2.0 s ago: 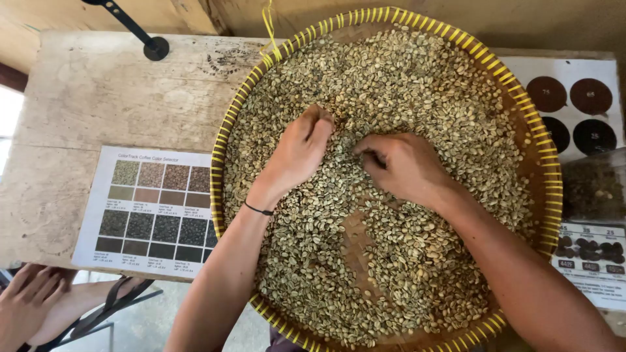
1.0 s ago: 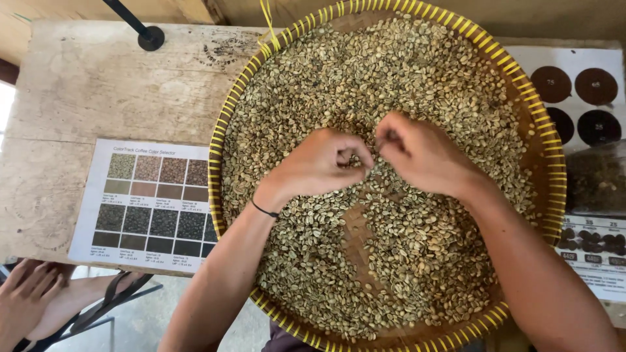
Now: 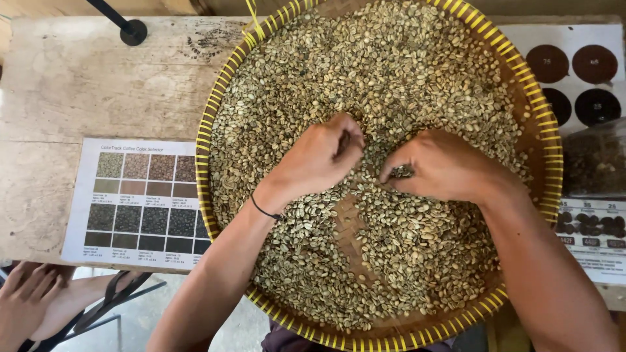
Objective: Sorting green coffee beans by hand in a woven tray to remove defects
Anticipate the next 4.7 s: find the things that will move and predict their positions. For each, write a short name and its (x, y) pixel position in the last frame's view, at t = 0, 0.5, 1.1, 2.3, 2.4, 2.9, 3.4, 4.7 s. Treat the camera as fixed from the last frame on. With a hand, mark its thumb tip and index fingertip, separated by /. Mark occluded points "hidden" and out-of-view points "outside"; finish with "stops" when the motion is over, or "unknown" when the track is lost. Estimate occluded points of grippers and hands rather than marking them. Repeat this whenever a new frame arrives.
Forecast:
handful of dark defective coffee beans: (401, 172) (400, 171) (395, 157) hidden hidden hidden hidden hidden
handful of dark defective coffee beans: (341, 145) (347, 149) (355, 155) hidden hidden hidden hidden hidden
left hand: (358, 149)/(361, 143) (351, 129)/(359, 142) (366, 120)/(385, 141) (518, 199)/(483, 126) (561, 223)/(501, 132) (429, 178)/(401, 114) (344, 183)/(318, 138) (466, 204)/(434, 143)
right hand: (395, 187)/(387, 177) (388, 184)/(384, 169) (379, 162)/(374, 158) (445, 145)/(391, 129) (457, 146)/(401, 131) (487, 176)/(518, 220) outside (388, 107)/(376, 88)

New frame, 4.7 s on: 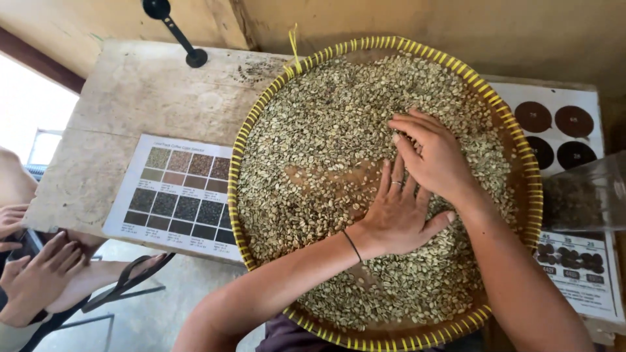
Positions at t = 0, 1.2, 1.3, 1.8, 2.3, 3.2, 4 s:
left hand: (456, 219)/(433, 170) (313, 170)/(336, 161) (317, 163)/(334, 165) (355, 177)/(357, 175) (327, 162)/(336, 159) (311, 204)/(316, 201) (313, 192)/(318, 192)
right hand: (397, 137)/(388, 122) (376, 163)/(370, 158) (369, 172)/(364, 168) (383, 165)/(378, 157) (365, 182)/(357, 181) (360, 176)/(350, 175) (353, 208)/(347, 201)

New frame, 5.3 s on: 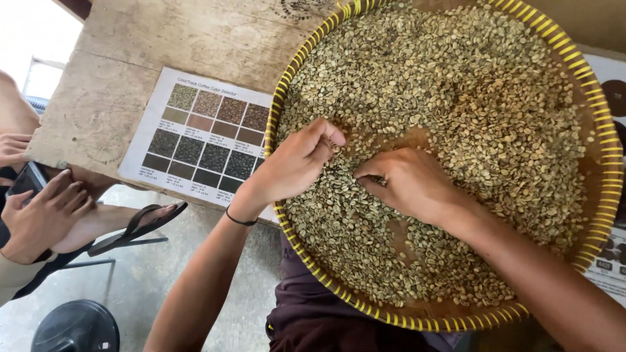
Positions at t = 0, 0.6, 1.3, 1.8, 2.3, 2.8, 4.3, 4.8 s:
handful of dark defective coffee beans: hidden hidden hidden hidden (352, 165) hidden (383, 154) (369, 162)
left hand: (324, 140)/(345, 139) (336, 172)/(341, 170) (336, 164)/(338, 162) (339, 136)/(346, 138) (323, 138)/(333, 140) (323, 172)/(331, 170) (334, 136)/(338, 145) (334, 120)/(341, 125)
right hand: (365, 182)/(359, 175) (398, 162)/(389, 159) (372, 186)/(366, 177) (396, 154)/(386, 149) (345, 175)/(339, 168) (359, 170)/(352, 166) (373, 163)/(363, 158) (359, 162)/(347, 159)

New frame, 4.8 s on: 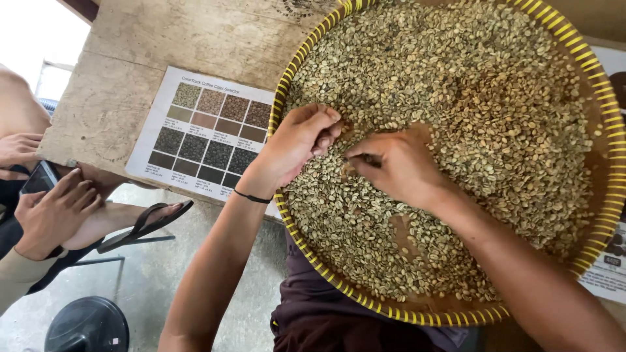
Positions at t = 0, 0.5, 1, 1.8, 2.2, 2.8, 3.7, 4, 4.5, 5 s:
handful of dark defective coffee beans: (370, 159) hidden hidden (375, 161) hidden hidden (437, 193) (440, 193) (444, 194) (449, 194)
left hand: (335, 118)/(342, 123) (333, 130)/(339, 129) (340, 130)/(342, 126) (349, 114)/(349, 116) (357, 107)/(359, 107) (390, 150)/(398, 159) (409, 147)/(403, 156) (418, 165)/(422, 175) (414, 207)/(417, 209) (408, 207)/(420, 200)
right hand: (360, 159)/(348, 156) (357, 164)/(351, 160) (366, 164)/(362, 162) (363, 162)/(358, 159) (380, 162)/(367, 156) (433, 105)/(423, 126) (425, 195)/(418, 187) (430, 194)/(419, 187) (462, 179)/(452, 179) (433, 203)/(426, 194)

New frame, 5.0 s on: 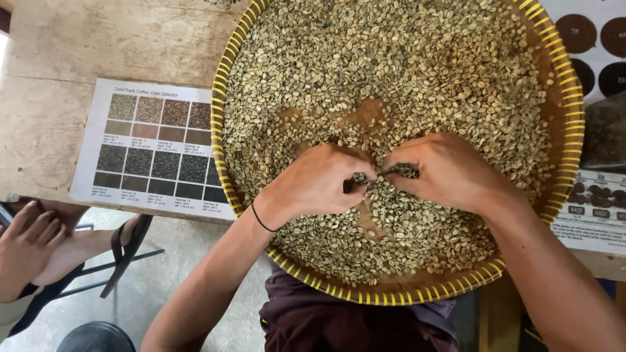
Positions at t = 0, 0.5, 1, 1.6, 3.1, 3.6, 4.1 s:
handful of dark defective coffee beans: (405, 171) (404, 172) (403, 172) (404, 166) hidden hidden (363, 191)
left hand: (364, 191)/(376, 182) (366, 177)/(370, 174) (346, 166)/(359, 164) (361, 173)/(366, 165) (349, 135)/(356, 139) (338, 136)/(348, 134) (317, 147)/(333, 154)
right hand: (390, 183)/(383, 174) (413, 158)/(399, 152) (387, 181)/(382, 169) (390, 175)/(385, 168) (406, 166)/(393, 161) (380, 177)/(367, 181) (344, 193)/(339, 187)

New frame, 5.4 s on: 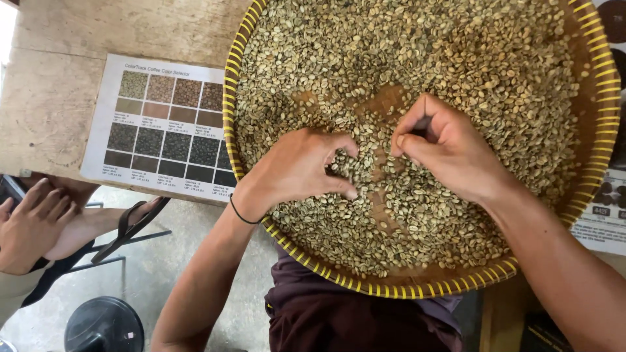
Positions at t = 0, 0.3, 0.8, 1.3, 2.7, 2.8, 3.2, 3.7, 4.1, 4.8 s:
left hand: (359, 192)/(352, 158) (361, 140)/(351, 128) (349, 172)/(353, 170) (336, 168)/(338, 170) (332, 153)/(338, 149) (332, 145)/(335, 140) (326, 110)/(334, 122) (348, 143)/(359, 144) (356, 158)/(362, 159) (344, 160)/(350, 164)
right hand: (405, 149)/(401, 137) (397, 151)/(383, 142) (392, 146)/(387, 150) (397, 150)/(377, 149) (370, 158)/(354, 147) (371, 157)/(355, 150) (379, 158)/(369, 150) (377, 165)/(374, 154) (408, 143)/(401, 135) (381, 158)/(371, 152)

